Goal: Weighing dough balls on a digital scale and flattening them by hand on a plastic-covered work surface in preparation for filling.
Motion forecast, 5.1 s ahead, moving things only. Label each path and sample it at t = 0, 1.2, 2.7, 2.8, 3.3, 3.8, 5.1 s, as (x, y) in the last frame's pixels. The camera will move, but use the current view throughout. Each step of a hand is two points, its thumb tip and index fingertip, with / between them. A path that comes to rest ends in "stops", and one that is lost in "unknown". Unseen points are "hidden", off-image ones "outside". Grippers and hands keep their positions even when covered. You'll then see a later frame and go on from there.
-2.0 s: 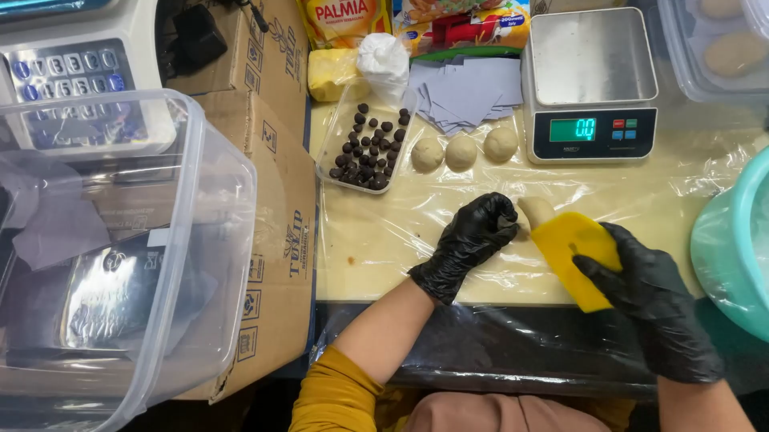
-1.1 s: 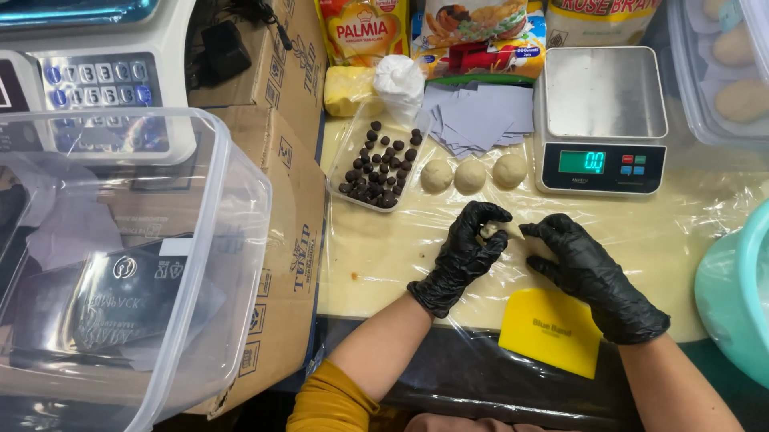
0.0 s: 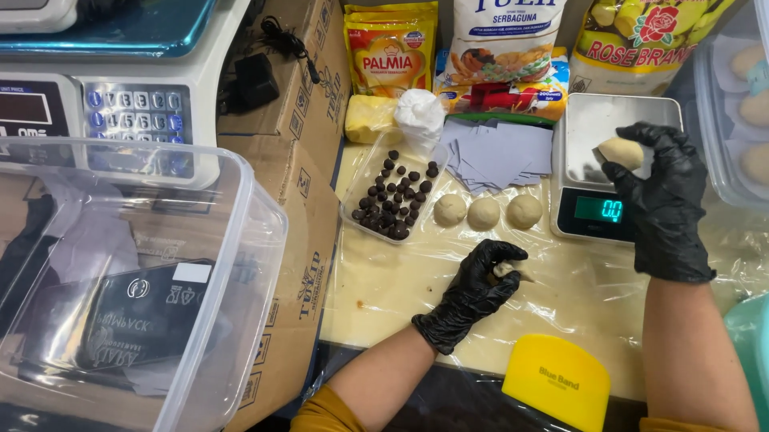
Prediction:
smaller dough piece: (511, 270) (505, 266) (497, 268) (497, 268) (498, 266) (498, 258) (501, 260)
left hand: (518, 273)/(520, 255) (528, 266)/(519, 246) (519, 268)/(517, 260) (519, 268)/(517, 260) (519, 267)/(517, 258) (506, 257)/(502, 237) (514, 263)/(513, 241)
right hand: (607, 160)/(626, 132) (520, 269)/(521, 257) (639, 157)/(649, 142) (620, 159)/(630, 145) (609, 154)/(607, 138) (510, 267)/(513, 247) (594, 219)/(602, 218)

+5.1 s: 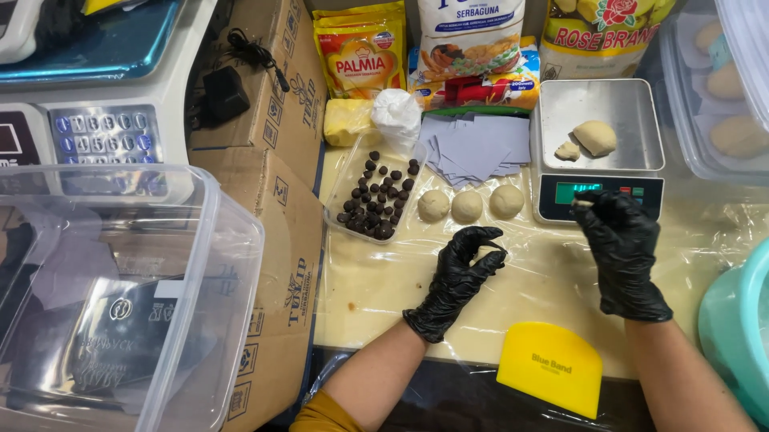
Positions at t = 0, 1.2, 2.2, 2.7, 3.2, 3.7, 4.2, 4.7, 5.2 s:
left hand: (501, 255)/(498, 232) (505, 249)/(499, 233) (488, 244)/(475, 209) (503, 248)/(494, 222) (494, 249)/(497, 232) (496, 250)/(498, 234) (494, 249)/(496, 234) (490, 245)/(479, 212) (493, 246)/(480, 209)
right hand: (577, 204)/(584, 203) (700, 178)/(714, 155) (492, 253)/(487, 235) (514, 222)/(512, 207) (656, 165)/(645, 138) (655, 160)/(645, 136) (676, 146)/(677, 141) (498, 257)/(493, 245) (497, 255)/(493, 238)

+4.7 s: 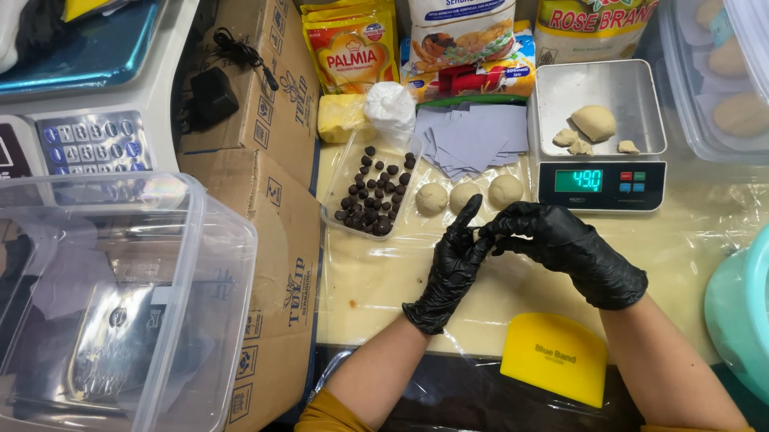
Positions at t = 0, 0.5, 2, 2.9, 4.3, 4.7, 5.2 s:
larger dough portion: (592, 122) (592, 122) (592, 122) (592, 122) (592, 122) (592, 122) (576, 131)
smaller dough piece: (483, 235) (487, 240) (502, 250) stops
left hand: (488, 236)/(476, 203) (490, 237)/(476, 200) (497, 245)/(509, 236) stops
right hand: (496, 248)/(491, 236) (495, 246)/(490, 229) (618, 146)/(624, 137) (656, 121)/(646, 129) (631, 141)/(638, 112) (608, 121)/(615, 95) (558, 151)/(558, 121)

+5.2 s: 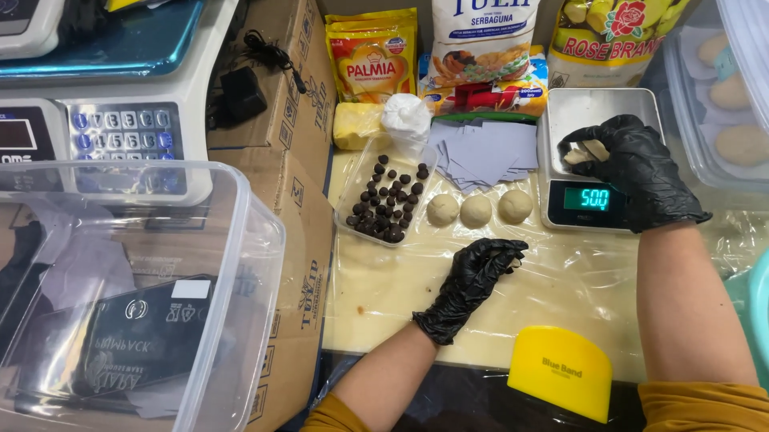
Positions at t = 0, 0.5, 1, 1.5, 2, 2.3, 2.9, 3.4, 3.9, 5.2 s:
larger dough portion: (589, 151) (594, 150) (629, 161) (665, 149) (566, 275) (571, 275) (584, 274) (598, 274) (598, 274) hidden
smaller dough piece: (514, 262) (514, 263) (515, 262) (514, 265) (518, 268) (517, 268) (519, 270) (542, 275) (647, 319) (657, 325)
left hand: (511, 255)/(522, 245) (512, 255)/(523, 246) (513, 255)/(523, 245) (511, 256)/(523, 246) (517, 252)/(520, 246) (517, 252)/(518, 245) (521, 252)/(522, 245) (534, 282)/(538, 241) (538, 289)/(551, 254) (530, 266)/(531, 249)
right hand: (570, 169)/(571, 141) (582, 160)/(580, 147) (616, 165)/(620, 153) (646, 142)/(646, 133) (544, 284)/(547, 261) (542, 299)/(538, 290) (581, 278)/(578, 256) (528, 328)/(543, 274) (630, 316)/(627, 287) (528, 296)/(530, 287)

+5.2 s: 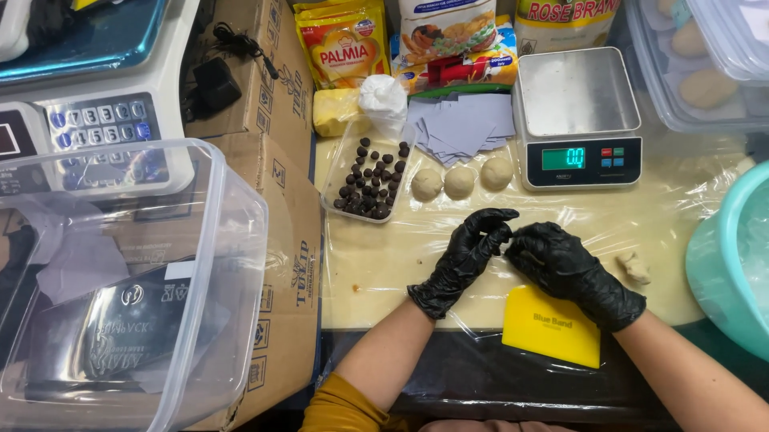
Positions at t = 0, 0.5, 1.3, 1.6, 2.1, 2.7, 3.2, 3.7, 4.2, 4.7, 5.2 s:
right hand: (514, 258)/(515, 249) (517, 264)/(511, 250) (519, 241)/(520, 229) (521, 249)/(519, 235) (527, 239)/(524, 225) (505, 230)/(505, 219) (501, 245)/(501, 231) (499, 256)/(498, 240) (503, 259)/(501, 243) (522, 260)/(519, 246) (523, 260)/(521, 246)

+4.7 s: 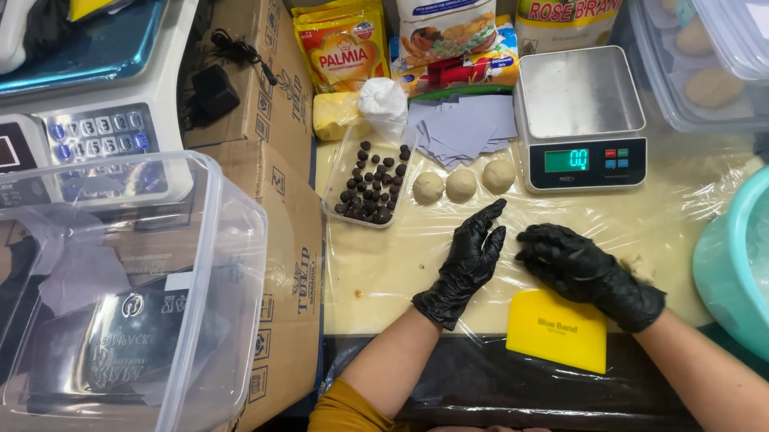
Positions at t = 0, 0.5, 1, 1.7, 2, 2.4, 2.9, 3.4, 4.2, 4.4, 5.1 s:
larger dough portion: hidden (549, 257) (546, 246) (545, 237) (545, 234) (549, 246) (554, 247) (552, 237) (549, 227) (549, 225) hidden
right hand: (525, 264)/(521, 250) (526, 264)/(523, 249) (522, 251)/(521, 239) (502, 259)/(502, 245) (520, 241)/(522, 227) (527, 254)/(526, 239) (531, 254)/(531, 236) (533, 243)/(532, 229) (508, 263)/(509, 249) (525, 232)/(525, 220) (501, 258)/(501, 243)

